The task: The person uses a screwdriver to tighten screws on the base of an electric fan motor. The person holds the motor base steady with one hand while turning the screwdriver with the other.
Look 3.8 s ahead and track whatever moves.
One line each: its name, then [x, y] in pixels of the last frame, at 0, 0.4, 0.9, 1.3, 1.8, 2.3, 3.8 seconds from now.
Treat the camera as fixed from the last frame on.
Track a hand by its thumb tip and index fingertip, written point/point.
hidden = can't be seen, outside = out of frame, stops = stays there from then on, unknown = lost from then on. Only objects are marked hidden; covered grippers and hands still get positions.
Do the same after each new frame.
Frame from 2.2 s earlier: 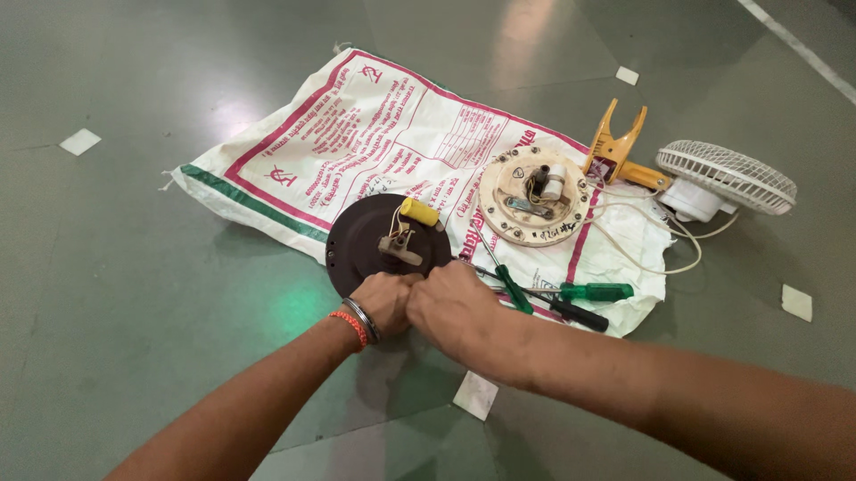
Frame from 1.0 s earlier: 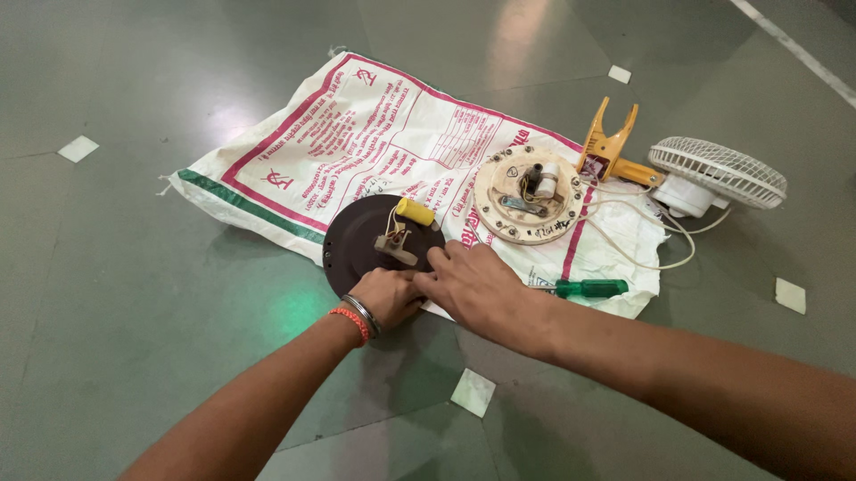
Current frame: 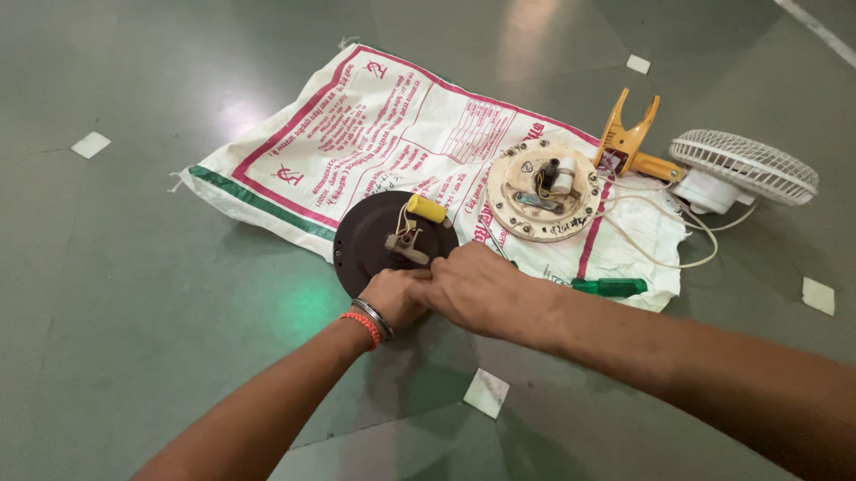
right hand: [436, 298]/[435, 296] [440, 321]/[455, 286] [458, 277]/[446, 270] [447, 315]/[430, 287] [459, 286]/[456, 276] [454, 311]/[448, 271] [457, 294]/[454, 284]

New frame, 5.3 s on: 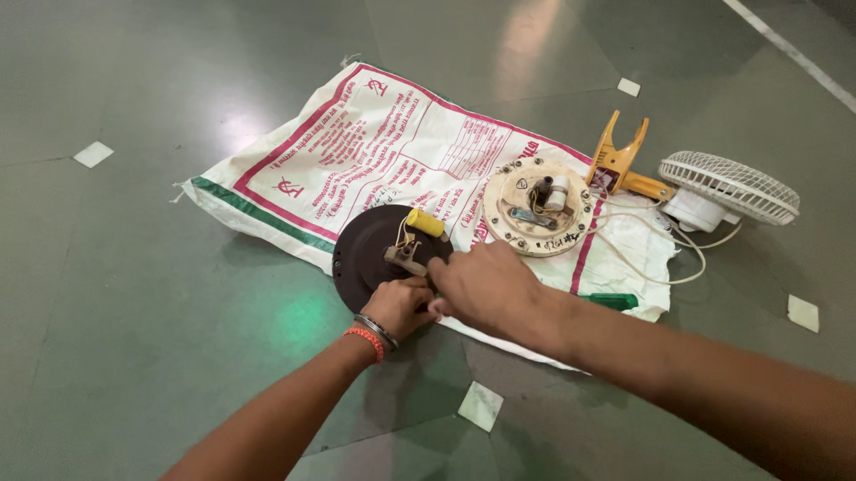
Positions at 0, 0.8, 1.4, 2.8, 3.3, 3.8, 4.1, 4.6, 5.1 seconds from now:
right hand: [439, 313]/[448, 282] [447, 327]/[425, 305] [444, 311]/[429, 294] [472, 303]/[494, 297] [461, 290]/[492, 297] [466, 284]/[495, 294] [465, 283]/[497, 294] [462, 277]/[492, 292] [469, 277]/[489, 302]

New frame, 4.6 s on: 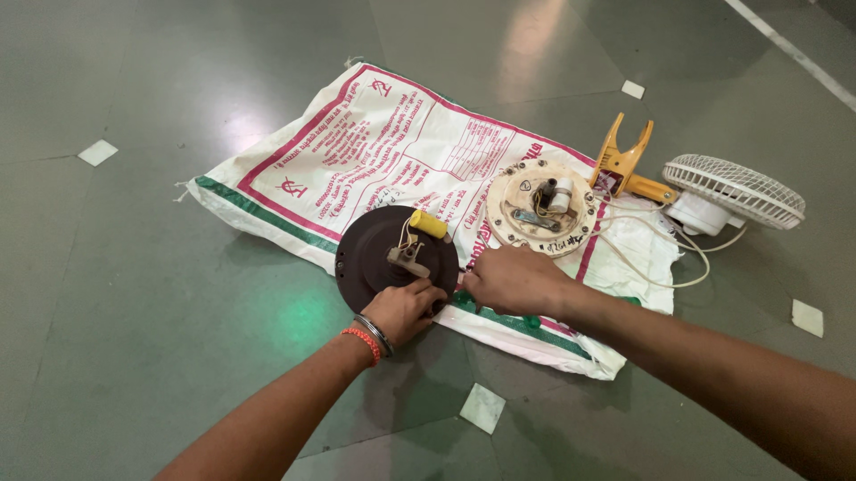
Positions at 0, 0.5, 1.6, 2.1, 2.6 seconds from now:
right hand: [468, 280]/[497, 296] [474, 280]/[494, 306] [475, 309]/[460, 299] [463, 317]/[478, 281] [474, 343]/[475, 314]

